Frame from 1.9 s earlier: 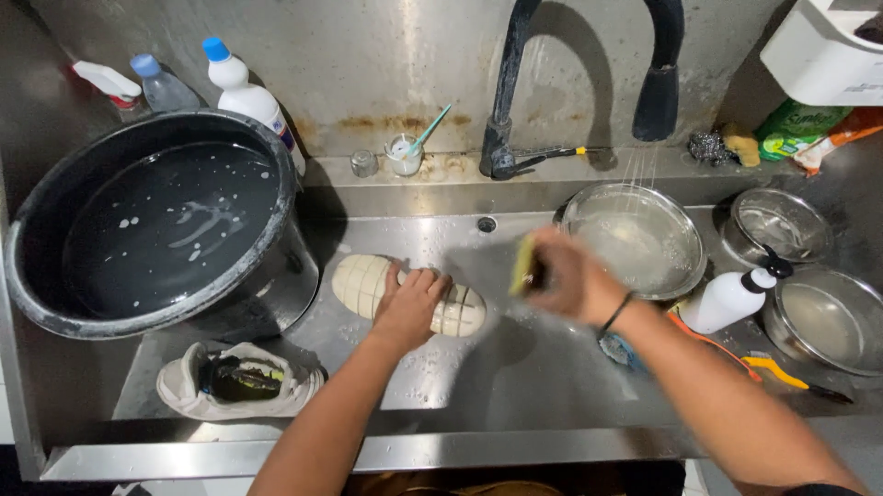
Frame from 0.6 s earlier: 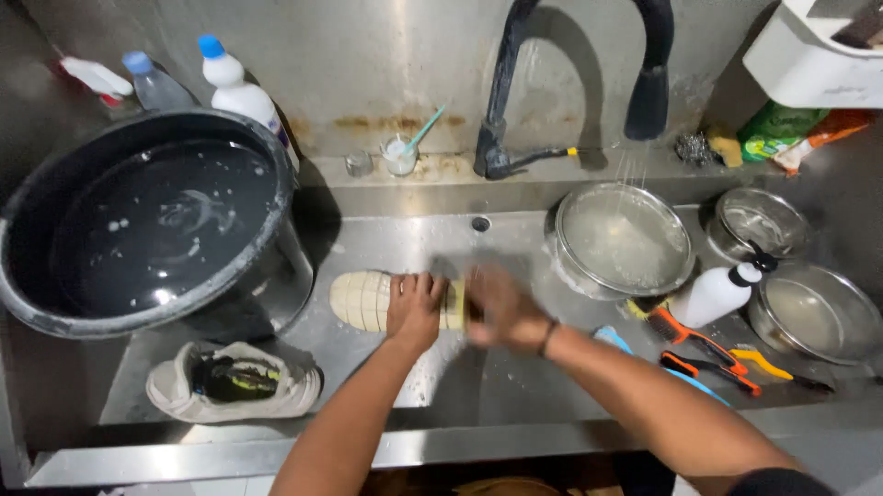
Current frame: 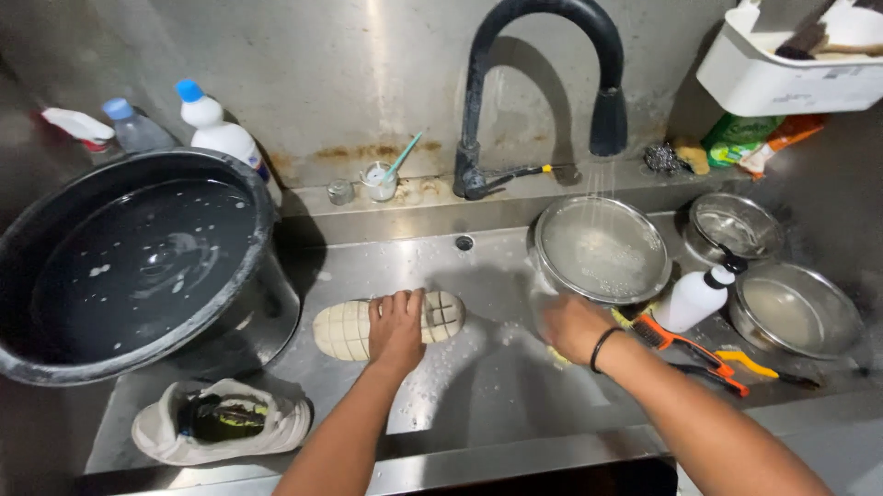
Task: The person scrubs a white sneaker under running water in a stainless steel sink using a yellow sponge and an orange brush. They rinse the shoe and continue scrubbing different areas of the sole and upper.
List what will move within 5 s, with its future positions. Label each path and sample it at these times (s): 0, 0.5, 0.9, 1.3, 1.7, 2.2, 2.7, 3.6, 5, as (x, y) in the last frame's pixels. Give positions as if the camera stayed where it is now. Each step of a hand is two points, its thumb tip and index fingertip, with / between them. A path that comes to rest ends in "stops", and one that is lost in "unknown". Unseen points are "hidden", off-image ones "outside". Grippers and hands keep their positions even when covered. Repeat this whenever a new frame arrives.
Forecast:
white sneaker with grid sole: (388, 325) (413, 293) (408, 284) (414, 304) (432, 349) (444, 345) (453, 329) (430, 317) (373, 339)
yellow-bristled scrub brush: (556, 347) (572, 325) (572, 325) (572, 325) (572, 325) (572, 352) (586, 329) stops
orange brush with black grip: (679, 344) (679, 344) (679, 344) (679, 344) (679, 344) (679, 344) (679, 344) (679, 344) (660, 339)
black curved faucet spout: (586, 28) (586, 28) (586, 28) (586, 28) (586, 28) (586, 28) (586, 28) (467, 98) (448, 128)
left hand: (420, 347)/(418, 293) (427, 319)/(384, 272) (420, 311)/(355, 263) (411, 278)/(348, 289) (402, 337)/(389, 287) (448, 374)/(438, 309) (459, 355)/(443, 298) (436, 335)/(431, 295) (384, 371)/(373, 304)

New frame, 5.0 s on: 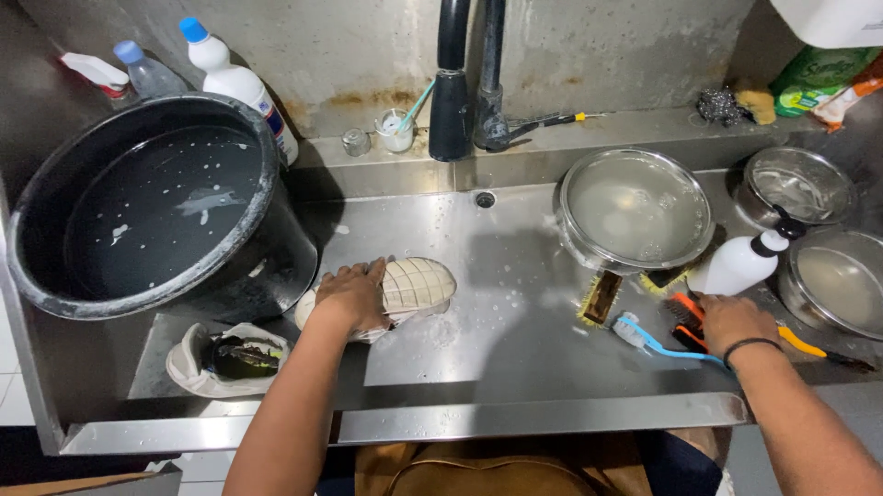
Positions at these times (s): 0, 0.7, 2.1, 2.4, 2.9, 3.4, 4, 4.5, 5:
white sneaker with grid sole: (384, 293) (381, 299) (373, 315) (371, 318) (377, 321) (379, 317) (376, 308) stops
orange brush with black grip: (694, 309) (677, 288) (451, 262) (424, 247) (441, 266) (428, 253) (430, 250) (447, 274) (422, 239)
left hand: (393, 325)/(385, 258) (434, 325)/(405, 256) (433, 329)/(404, 273) (433, 329)/(403, 275) (431, 331)/(405, 273) (431, 327)/(404, 275) (434, 314)/(404, 273) stops
right hand: (724, 320)/(702, 305) (678, 306)/(684, 286) (467, 290)/(463, 280) (442, 276)/(445, 280) (458, 280)/(459, 290) (440, 271)/(444, 283) (451, 278)/(449, 265) (470, 297)/(465, 287) (445, 272)/(451, 278)

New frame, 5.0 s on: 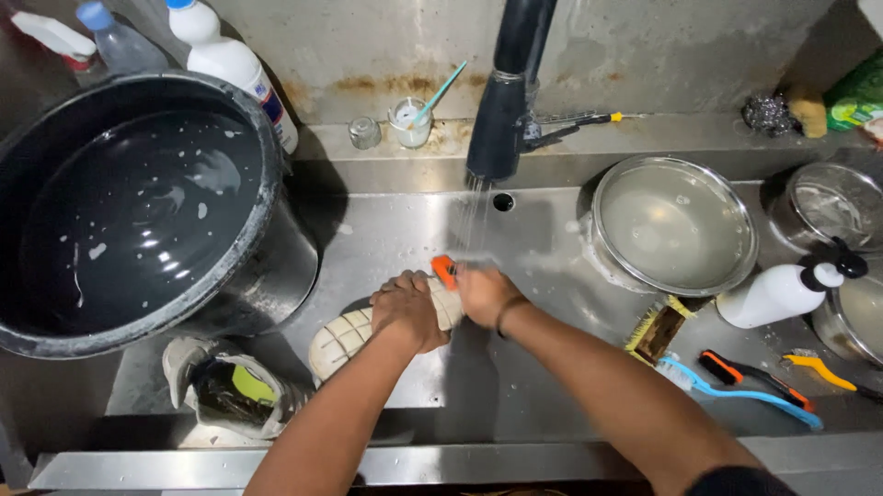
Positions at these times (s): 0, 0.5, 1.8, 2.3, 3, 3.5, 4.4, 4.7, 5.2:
white sneaker with grid sole: (384, 328) (387, 330) (388, 319) (388, 324) (389, 327) (394, 333) (384, 315) (383, 309) (385, 320)
orange brush with black grip: (450, 273) (455, 283) (465, 277) (491, 311) (480, 291) (530, 276) (496, 247) (484, 249) (489, 253)
left hand: (444, 337)/(415, 284) (443, 341)/(417, 284) (454, 331)/(418, 279) (453, 331)/(419, 277) (450, 334)/(420, 275) (454, 345)/(431, 272) (432, 332)/(413, 257) stops
right hand: (461, 291)/(465, 295) (465, 296)/(469, 303) (482, 301)/(476, 286) (502, 314)/(494, 307) (495, 303)/(482, 296) (548, 299)/(539, 282) (503, 239)/(517, 254) (494, 240)/(512, 257) (494, 240)/(514, 252)

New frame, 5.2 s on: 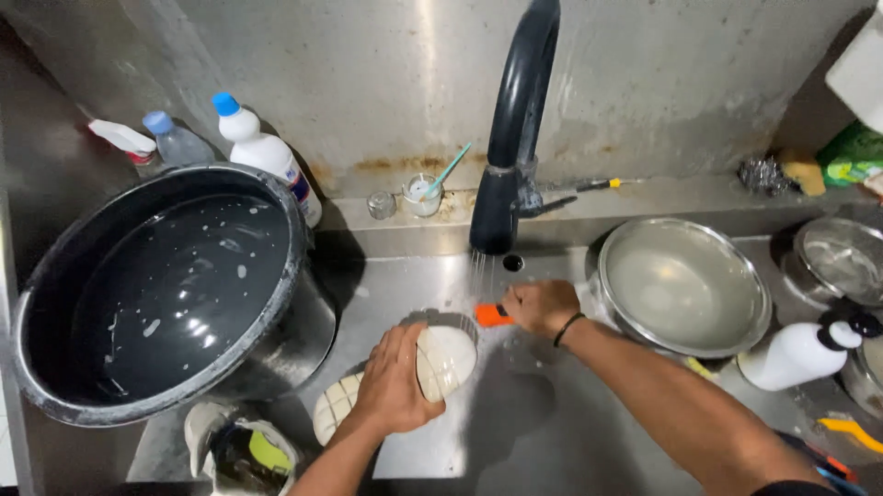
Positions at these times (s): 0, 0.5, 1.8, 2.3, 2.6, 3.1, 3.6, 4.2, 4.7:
orange brush with black grip: (497, 314) (489, 318) (478, 329) (467, 335) (459, 358) (464, 361) (463, 352) (484, 325) (464, 320)
right hand: (501, 301)/(521, 313) (487, 289)/(514, 304) (495, 311)/(512, 324) (489, 319)/(498, 331) (490, 323)/(505, 336) (488, 335)/(500, 347) (483, 324)/(499, 337) (489, 307)/(509, 319) (475, 300)/(498, 313)

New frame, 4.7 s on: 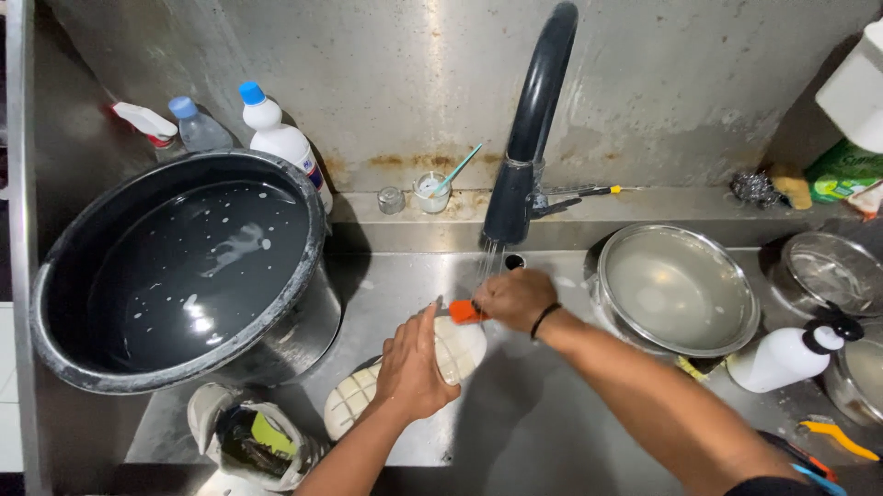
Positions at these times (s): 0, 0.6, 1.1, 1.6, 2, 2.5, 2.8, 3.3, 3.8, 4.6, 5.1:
white sneaker with grid sole: (406, 375) (417, 371) (418, 378) (428, 390) (427, 377) (427, 370) stops
orange brush with black grip: (470, 311) (495, 338) (449, 315) (460, 336) (479, 344) (483, 344) (503, 365) (487, 331) (502, 361) (473, 308) (477, 336)
left hand: (460, 389)/(433, 303) (468, 400)/(424, 324) (467, 400)/(427, 350) (442, 371)/(434, 351) (465, 402)/(434, 353) (469, 391)/(434, 342) (477, 390)/(432, 341) (466, 386)/(431, 339) (479, 387)/(427, 337) (471, 385)/(429, 337) (455, 381)/(433, 341)
right hand: (482, 291)/(503, 306) (507, 345)/(496, 333) (478, 350)/(465, 337) (474, 352)/(466, 339) (492, 351)/(474, 345) (501, 353)/(484, 348) (516, 369)/(496, 358) (508, 353)/(487, 321) (526, 366)/(501, 334) (491, 324)/(478, 301) (503, 353)/(477, 327)

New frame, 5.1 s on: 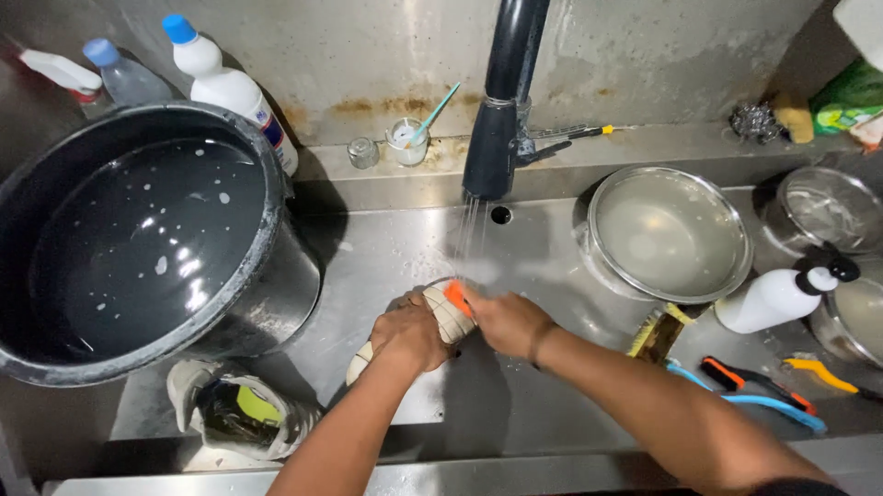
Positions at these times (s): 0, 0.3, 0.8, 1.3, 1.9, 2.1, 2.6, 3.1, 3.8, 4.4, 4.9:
white sneaker with grid sole: (413, 331) (421, 338) (415, 327) (412, 335) (428, 336) (430, 342) (424, 340) (412, 343) (425, 319) (422, 313) (415, 325)
orange brush with black grip: (462, 299) (448, 278) (495, 295) (449, 291) (466, 305) (445, 281) (458, 269) (485, 324) (488, 324) (482, 323) (446, 274)
left hand: (439, 347)/(415, 307) (448, 345)/(420, 304) (440, 327)/(415, 298) (421, 373)/(397, 322) (432, 374)/(416, 317) (435, 375)/(423, 318) (450, 383)/(431, 312) (450, 354)/(414, 319) (442, 322)/(422, 305) (451, 327)/(421, 307) (441, 323)/(423, 299)
right hand: (489, 314)/(461, 290) (470, 299)/(448, 272) (518, 298)/(498, 286) (465, 303)/(450, 289) (475, 318)/(465, 303) (458, 309)/(451, 292) (469, 285)/(464, 260) (492, 341)/(482, 307) (508, 340)/(495, 321) (495, 335)/(483, 306) (456, 283)/(451, 284)

